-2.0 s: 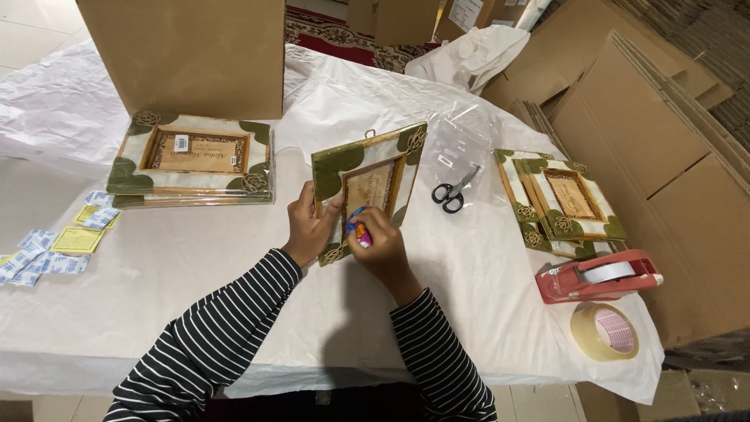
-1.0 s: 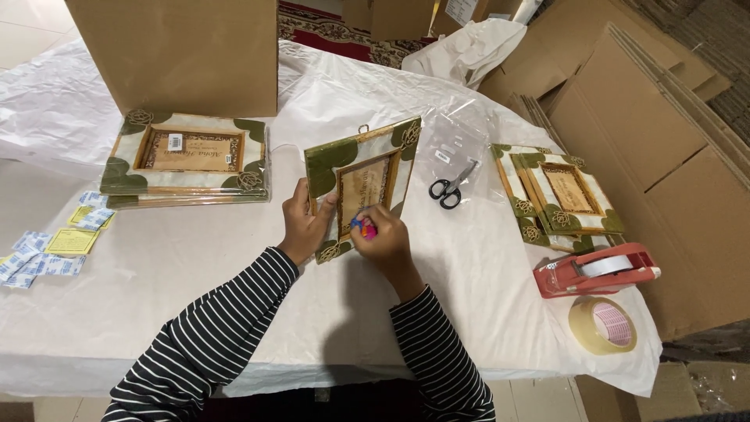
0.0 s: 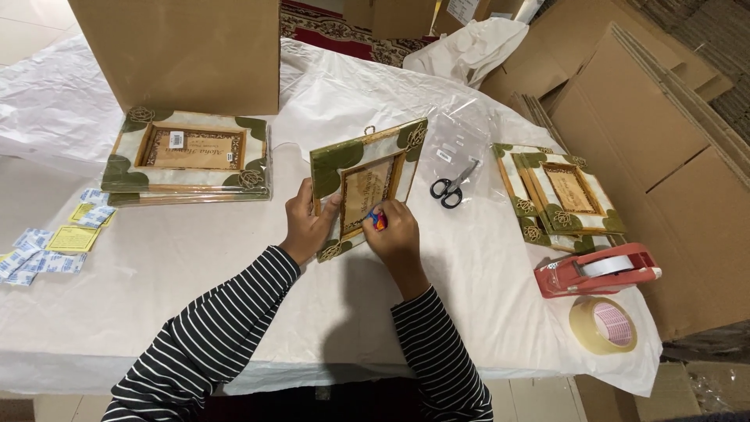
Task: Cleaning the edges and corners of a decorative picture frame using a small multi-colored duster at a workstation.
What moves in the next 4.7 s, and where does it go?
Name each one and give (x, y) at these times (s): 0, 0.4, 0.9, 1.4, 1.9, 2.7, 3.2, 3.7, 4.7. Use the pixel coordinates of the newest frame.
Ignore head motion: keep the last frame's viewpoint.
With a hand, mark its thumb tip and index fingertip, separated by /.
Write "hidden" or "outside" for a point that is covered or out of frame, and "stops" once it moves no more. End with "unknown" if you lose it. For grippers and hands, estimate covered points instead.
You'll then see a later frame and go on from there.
green and white picture frame: (368, 188) (372, 190) (373, 190) (372, 190) (370, 189) (377, 194) (366, 186) (368, 188) (352, 178)
multi-colored duster cloth: (377, 219) (386, 203) (387, 187) (387, 185) (376, 184) (379, 193) (370, 189) (385, 176) (343, 202)
left hand: (333, 195)/(329, 185) (338, 198)/(334, 188) (339, 201)/(334, 188) (339, 200)/(334, 189) (338, 196)/(331, 187) (347, 207)/(337, 194) (332, 196)/(327, 185) (333, 196)/(329, 186) (322, 184)/(320, 176)
right hand: (373, 220)/(376, 216) (384, 205)/(380, 198) (366, 208)/(387, 178) (341, 232)/(368, 184) (330, 243)/(345, 197) (332, 251)/(353, 201) (331, 238)/(343, 197) (356, 209)/(382, 178) (339, 197)/(339, 192)

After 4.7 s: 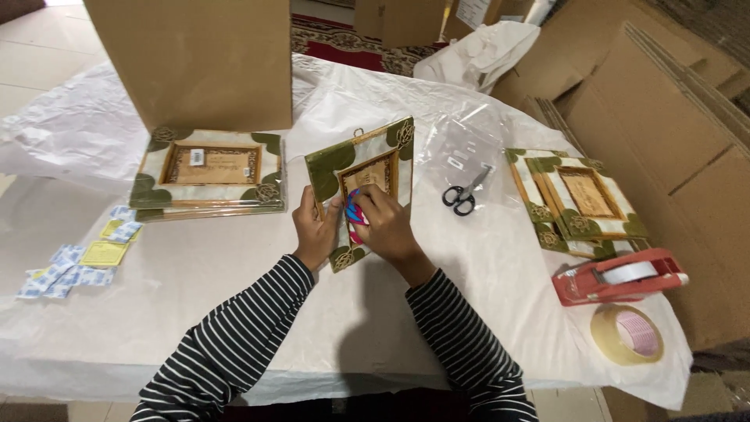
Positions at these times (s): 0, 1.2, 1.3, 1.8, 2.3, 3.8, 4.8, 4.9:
green and white picture frame: (364, 190) (368, 197) (370, 197) (373, 196) (382, 207) stops
multi-colored duster cloth: (356, 213) hidden hidden (406, 238) (363, 171) (404, 163) stops
left hand: (335, 197)/(333, 189) (328, 205)/(329, 198) (331, 204)/(332, 196) (337, 203)/(337, 195) (355, 217)/(348, 209) stops
right hand: (351, 209)/(352, 204) (465, 377)/(429, 393) (467, 384)/(430, 399) (398, 240)/(370, 229) (362, 190)/(352, 161) (411, 166)/(393, 157) stops

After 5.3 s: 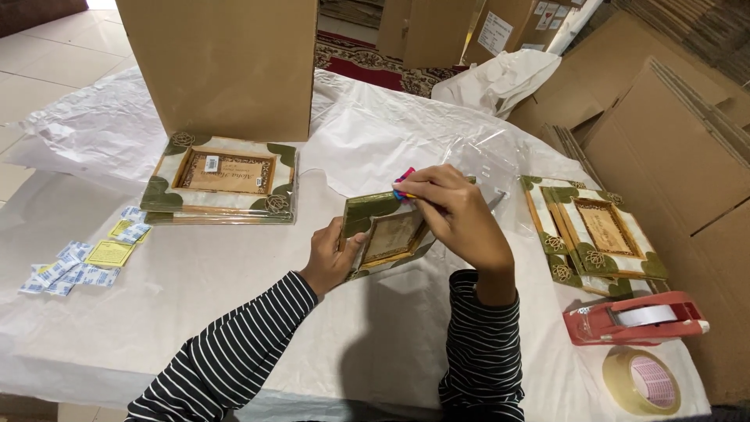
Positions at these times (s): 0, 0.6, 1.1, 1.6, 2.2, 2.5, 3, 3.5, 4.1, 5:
multi-colored duster cloth: (404, 185) (440, 180) (459, 174) (420, 184) (433, 179) (433, 183) (411, 180) (440, 182) stops
right hand: (414, 198)/(397, 191) (447, 193)/(430, 184) (464, 182)/(447, 174) (430, 194)/(415, 188) (433, 189)/(423, 181) (434, 190)/(423, 181) (415, 192)/(402, 186) (439, 191)/(427, 184) (442, 186)/(430, 178) (438, 190)/(429, 189)

